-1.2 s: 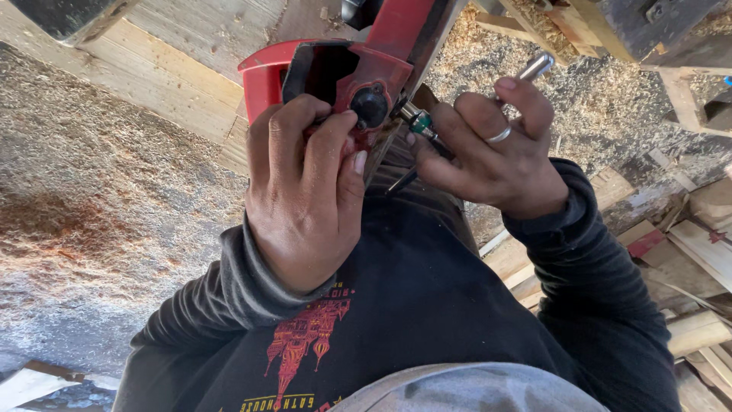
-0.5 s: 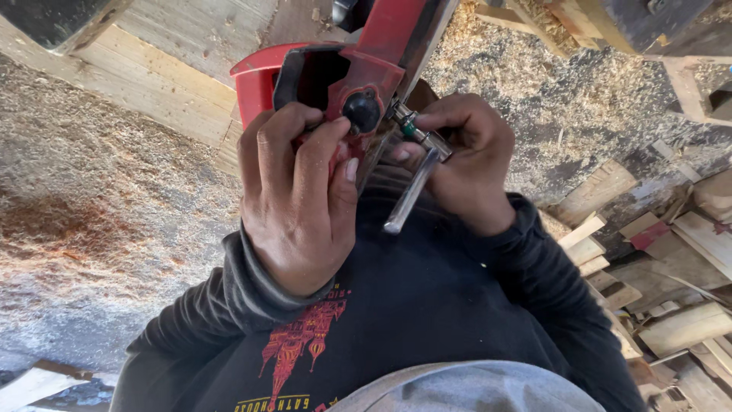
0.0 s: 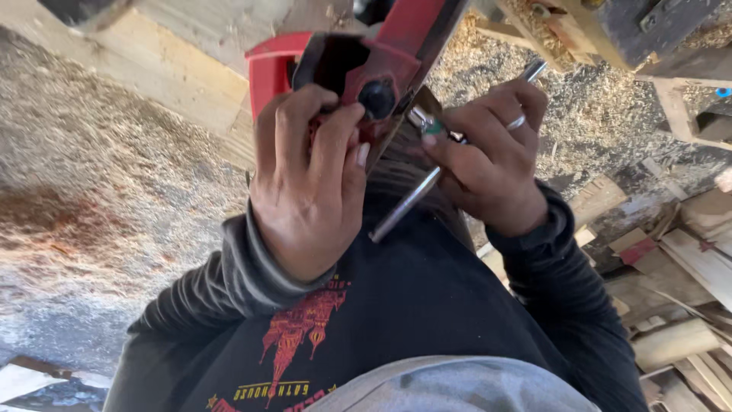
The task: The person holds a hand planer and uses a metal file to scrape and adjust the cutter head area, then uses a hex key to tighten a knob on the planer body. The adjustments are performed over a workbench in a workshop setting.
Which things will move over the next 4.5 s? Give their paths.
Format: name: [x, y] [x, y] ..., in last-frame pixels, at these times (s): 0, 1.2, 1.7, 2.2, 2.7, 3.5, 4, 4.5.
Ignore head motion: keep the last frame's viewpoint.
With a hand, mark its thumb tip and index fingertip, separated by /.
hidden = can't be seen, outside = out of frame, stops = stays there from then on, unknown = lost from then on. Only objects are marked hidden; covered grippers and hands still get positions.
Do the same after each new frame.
metal T-handle socket wrench: [455, 143] [442, 155] [439, 150] [449, 129] [446, 135] [446, 137] [459, 118] [452, 123]
left hand: [354, 148]/[349, 112] [357, 164]/[358, 125] [357, 165]/[357, 122] [353, 161]/[352, 120] [355, 164]/[352, 125] [353, 161]/[350, 123] [354, 155]/[351, 114] [353, 155]/[353, 117]
right hand: [411, 143]/[434, 143] [384, 159]/[430, 135] [384, 151]/[427, 121] [409, 131]/[420, 121] [392, 146]/[425, 123] [404, 139]/[432, 112] [416, 115]/[442, 130] [396, 132]/[442, 134]

